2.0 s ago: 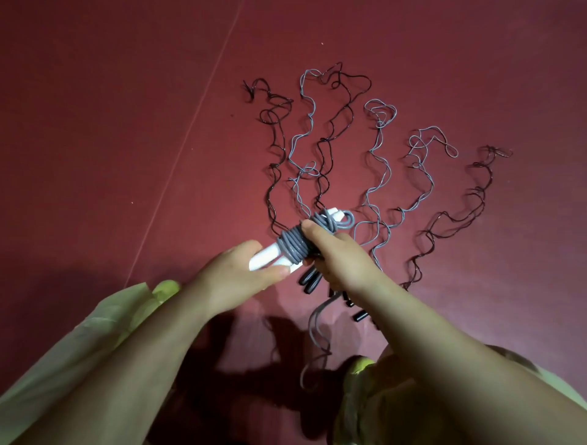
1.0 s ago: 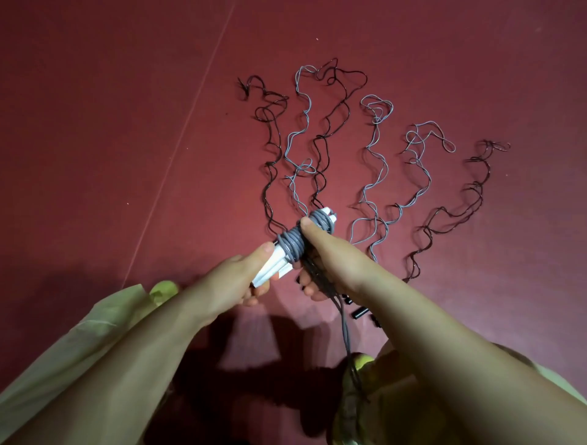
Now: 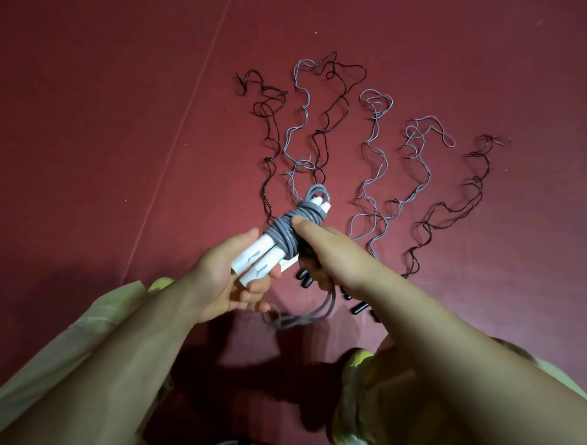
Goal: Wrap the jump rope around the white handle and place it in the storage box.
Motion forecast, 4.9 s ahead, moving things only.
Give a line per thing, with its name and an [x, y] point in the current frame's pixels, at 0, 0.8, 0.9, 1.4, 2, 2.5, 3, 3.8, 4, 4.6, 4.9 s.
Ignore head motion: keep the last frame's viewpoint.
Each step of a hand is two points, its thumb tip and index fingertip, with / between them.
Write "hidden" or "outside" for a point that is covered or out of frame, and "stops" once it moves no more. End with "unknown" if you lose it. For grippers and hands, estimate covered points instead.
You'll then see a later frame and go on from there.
gray jump rope with white handles: [285, 235] [291, 236] [289, 235] [292, 240] [288, 235] [289, 247] [287, 258] [283, 249] [280, 256] [276, 272] [274, 262]
left hand: [260, 229]/[283, 275] [280, 251]/[269, 248] [279, 253]/[270, 245] [273, 238]/[302, 306] [279, 229]/[279, 278] [282, 256]/[249, 272] [278, 259]/[305, 304] [287, 260]/[256, 271] [295, 278]/[270, 271] [275, 248]/[290, 285] [285, 245]/[287, 264]
right hand: [289, 215]/[309, 248] [292, 208]/[303, 250] [290, 211]/[307, 242] [305, 230]/[304, 241] [291, 214]/[299, 250] [299, 220]/[304, 269] [293, 242]/[309, 266] [291, 226]/[304, 258] [284, 234]/[298, 257] [287, 252]/[304, 264] [286, 242]/[312, 267]

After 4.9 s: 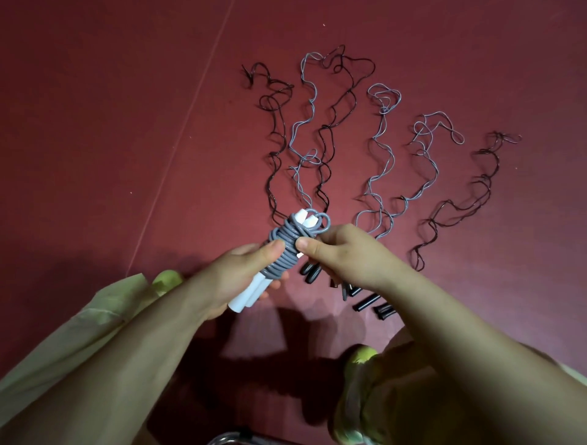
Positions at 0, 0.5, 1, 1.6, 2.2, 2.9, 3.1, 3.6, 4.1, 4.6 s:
gray jump rope with white handles: [280, 257] [265, 242] [254, 244] [256, 251] [259, 255] [267, 263] [266, 262] [272, 250] [266, 258] [269, 261]
left hand: [291, 240]/[293, 259] [271, 229]/[278, 240] [265, 233]/[270, 228] [268, 237]/[278, 224] [274, 210]/[279, 223] [279, 236]/[288, 236] [283, 241]/[289, 236] [288, 247]/[293, 239] [278, 232]/[286, 229] [280, 238]/[289, 230]
right hand: [293, 237]/[318, 263] [298, 254]/[296, 250] [311, 232]/[302, 229] [309, 241]/[295, 248] [295, 218]/[296, 226] [294, 217]/[288, 231] [294, 218]/[289, 231] [295, 221]/[291, 236] [287, 230]/[289, 233] [295, 233]/[300, 237]

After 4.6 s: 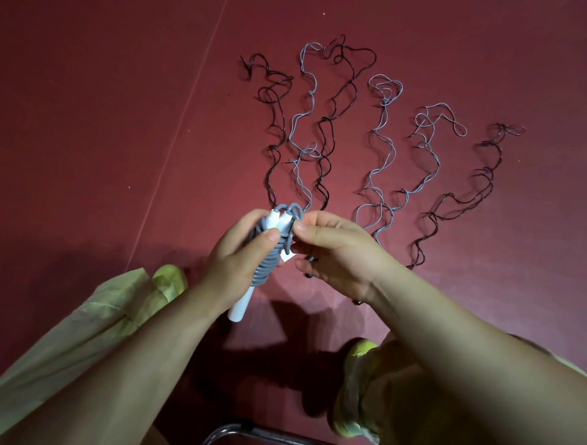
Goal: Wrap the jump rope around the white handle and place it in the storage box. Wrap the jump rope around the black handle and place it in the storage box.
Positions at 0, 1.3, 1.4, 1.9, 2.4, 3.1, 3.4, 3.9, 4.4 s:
gray jump rope with white handles: [267, 256] [396, 264] [442, 263] outside [514, 406] hidden hidden hidden hidden
black jump rope with black handles: [273, 149] [273, 149] [273, 149] [273, 149] [273, 149] [273, 149] [273, 149] [273, 149] [271, 173]
left hand: [278, 233]/[287, 224] [423, 231]/[424, 245] [469, 226]/[460, 241] outside [542, 400]/[500, 381] [489, 257]/[470, 249] [341, 215]/[337, 221] [268, 238]/[267, 242] [253, 234]/[252, 236]
right hand: [293, 227]/[298, 231] [450, 184]/[441, 210] [499, 191]/[477, 215] outside [504, 395]/[490, 405] [500, 283]/[493, 293] [375, 211]/[372, 227] [281, 220]/[285, 230] [281, 223]/[284, 230]

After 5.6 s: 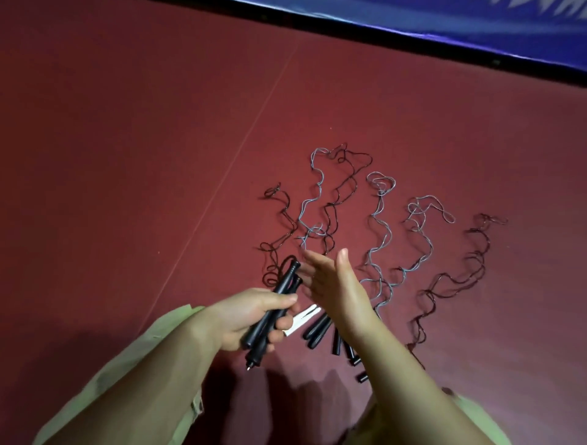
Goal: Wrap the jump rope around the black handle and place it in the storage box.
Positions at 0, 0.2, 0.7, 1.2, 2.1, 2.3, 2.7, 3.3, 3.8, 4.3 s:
black jump rope with black handles: [278, 298] [278, 306] [281, 303] [258, 272] [271, 309] [263, 289] [257, 278] [259, 279] [264, 282] [288, 305]
left hand: [300, 300]/[299, 311] [302, 302]/[298, 311] [301, 287]/[309, 284] [273, 241]/[292, 237] [287, 318]/[298, 306] [272, 280]/[291, 274] [272, 263]/[286, 248] [268, 244]/[272, 253] [270, 269]/[268, 266] [301, 285]/[297, 284]
right hand: [335, 245]/[301, 249] [316, 244]/[282, 249] [327, 231]/[298, 258] [290, 252]/[281, 287] [265, 269]/[279, 266] [275, 240]/[281, 256] [274, 251]/[274, 247] [268, 238]/[286, 266] [276, 258]/[281, 254] [276, 256]/[289, 259]

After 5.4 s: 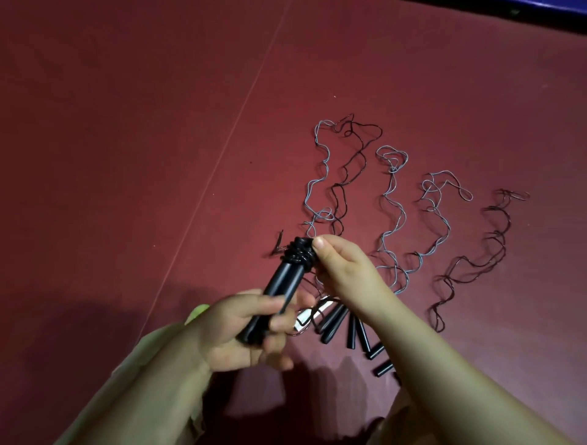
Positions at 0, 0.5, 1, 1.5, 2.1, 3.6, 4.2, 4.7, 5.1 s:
left hand: [290, 306]/[321, 303] [285, 283]/[281, 289] [271, 253]/[280, 288] [291, 282]/[269, 293] [299, 294]/[294, 300] [297, 292]/[278, 292] [286, 265]/[294, 296] [279, 264]/[282, 296] [283, 269]/[274, 281]
right hand: [307, 236]/[310, 258] [301, 239]/[295, 280] [297, 253]/[291, 273] [300, 248]/[301, 288] [290, 253]/[297, 272] [294, 252]/[308, 291] [290, 241]/[299, 283] [295, 247]/[312, 291] [290, 245]/[290, 285]

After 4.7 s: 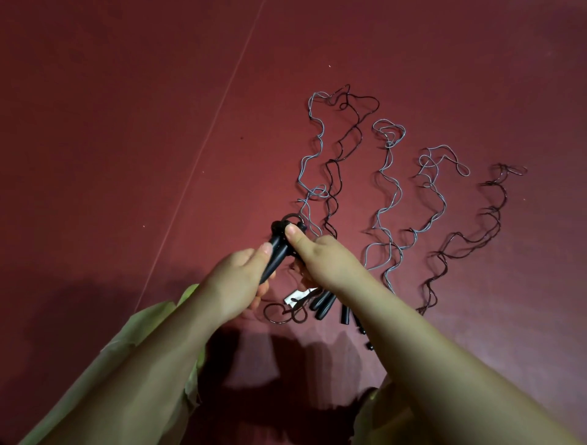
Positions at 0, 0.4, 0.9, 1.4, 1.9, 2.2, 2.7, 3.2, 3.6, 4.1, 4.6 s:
black jump rope with black handles: [278, 248] [282, 248] [287, 243] [276, 233] [273, 229] [284, 233] [300, 246] [292, 242] [291, 234] [297, 228] [308, 230]
left hand: [268, 241]/[273, 273] [272, 246]/[263, 258] [274, 240]/[313, 289] [264, 223]/[275, 269] [262, 225]/[263, 269] [271, 239]/[248, 268] [294, 258]/[293, 277] [273, 235]/[295, 281] [274, 229]/[281, 265] [288, 231]/[272, 249] [306, 247]/[288, 239]
right hand: [285, 223]/[303, 268] [279, 221]/[281, 262] [296, 222]/[284, 238] [290, 204]/[267, 228] [293, 219]/[282, 252] [302, 209]/[285, 255] [302, 222]/[304, 241] [305, 225]/[287, 239] [307, 221]/[310, 265] [322, 210]/[303, 254] [321, 217]/[313, 242]

